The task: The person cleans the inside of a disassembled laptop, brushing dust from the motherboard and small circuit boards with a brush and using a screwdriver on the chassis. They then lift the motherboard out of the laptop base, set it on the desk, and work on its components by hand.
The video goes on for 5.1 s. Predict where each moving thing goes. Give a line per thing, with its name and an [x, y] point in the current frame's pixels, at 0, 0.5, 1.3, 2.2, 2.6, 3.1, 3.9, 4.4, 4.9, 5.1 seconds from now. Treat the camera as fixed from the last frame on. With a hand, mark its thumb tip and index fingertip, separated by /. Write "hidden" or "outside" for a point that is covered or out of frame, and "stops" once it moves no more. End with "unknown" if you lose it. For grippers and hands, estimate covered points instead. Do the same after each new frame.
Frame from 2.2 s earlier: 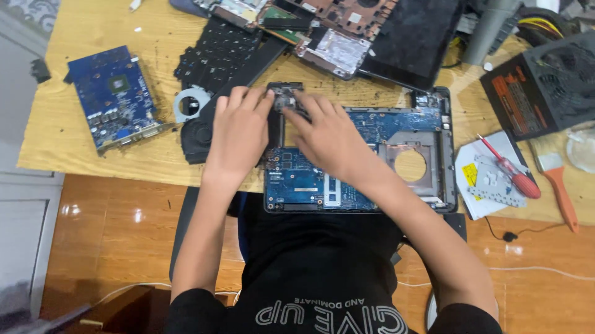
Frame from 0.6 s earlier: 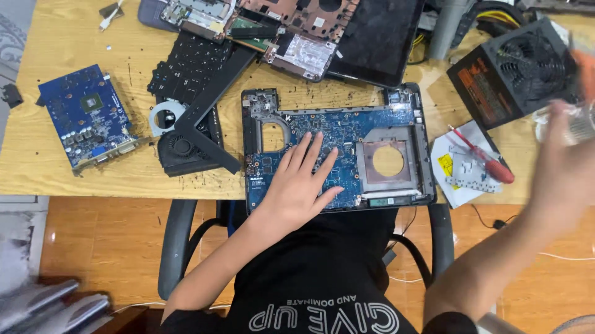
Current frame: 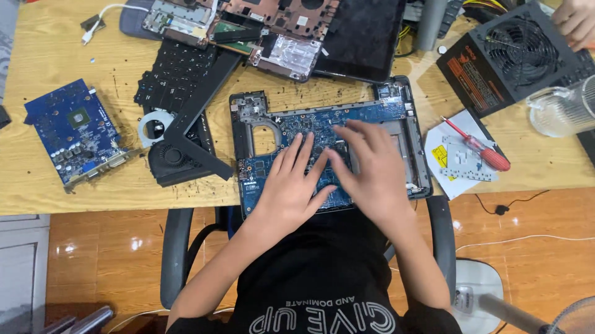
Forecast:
left hand: [333, 188]/[326, 149] [311, 175]/[299, 139] [311, 175]/[297, 137] [263, 150]/[250, 121] [235, 138]/[238, 109] [242, 136]/[251, 111] [241, 141]/[246, 109] [244, 138]/[247, 108] [244, 140]/[246, 109] [247, 142]/[256, 113]
right hand: [333, 152]/[341, 125] [332, 191]/[345, 170] [320, 184]/[329, 156] [258, 118]/[257, 96] [262, 124]/[254, 110] [270, 118]/[260, 112] [263, 118]/[262, 112] [267, 116]/[262, 112] [274, 127]/[260, 109] [274, 124]/[268, 111]

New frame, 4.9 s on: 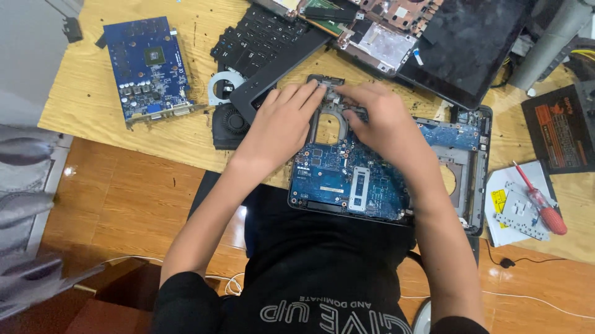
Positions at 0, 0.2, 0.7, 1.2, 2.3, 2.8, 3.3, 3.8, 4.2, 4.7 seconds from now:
left hand: [306, 119]/[319, 87] [308, 121]/[327, 94] [310, 122]/[326, 98] [314, 127]/[328, 101] [326, 138]/[338, 111] [318, 141]/[333, 111] [301, 140]/[304, 105] [322, 131]/[330, 102] [319, 126]/[335, 93] [333, 101]/[335, 95]
right hand: [343, 114]/[336, 91] [344, 111]/[343, 96] [345, 117]/[344, 108] [374, 121]/[357, 107] [359, 128]/[349, 104] [358, 129]/[347, 108] [344, 125]/[338, 108] [343, 112]/[349, 109] [348, 106]/[351, 101] [345, 108]/[348, 101]

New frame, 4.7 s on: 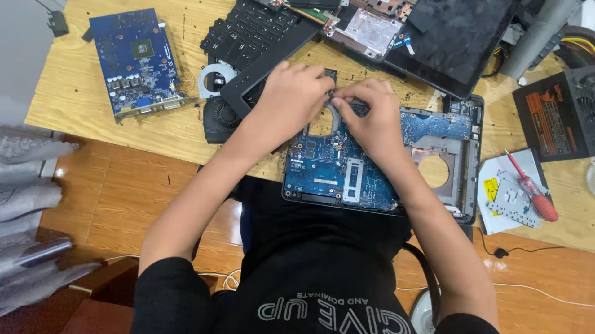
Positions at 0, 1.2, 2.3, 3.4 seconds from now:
left hand: [324, 98]/[326, 91] [319, 94]/[322, 81] [325, 96]/[328, 85] [304, 111]/[329, 83]
right hand: [336, 104]/[339, 97] [346, 119]/[340, 108] [338, 102]/[343, 98] [338, 103]/[336, 96]

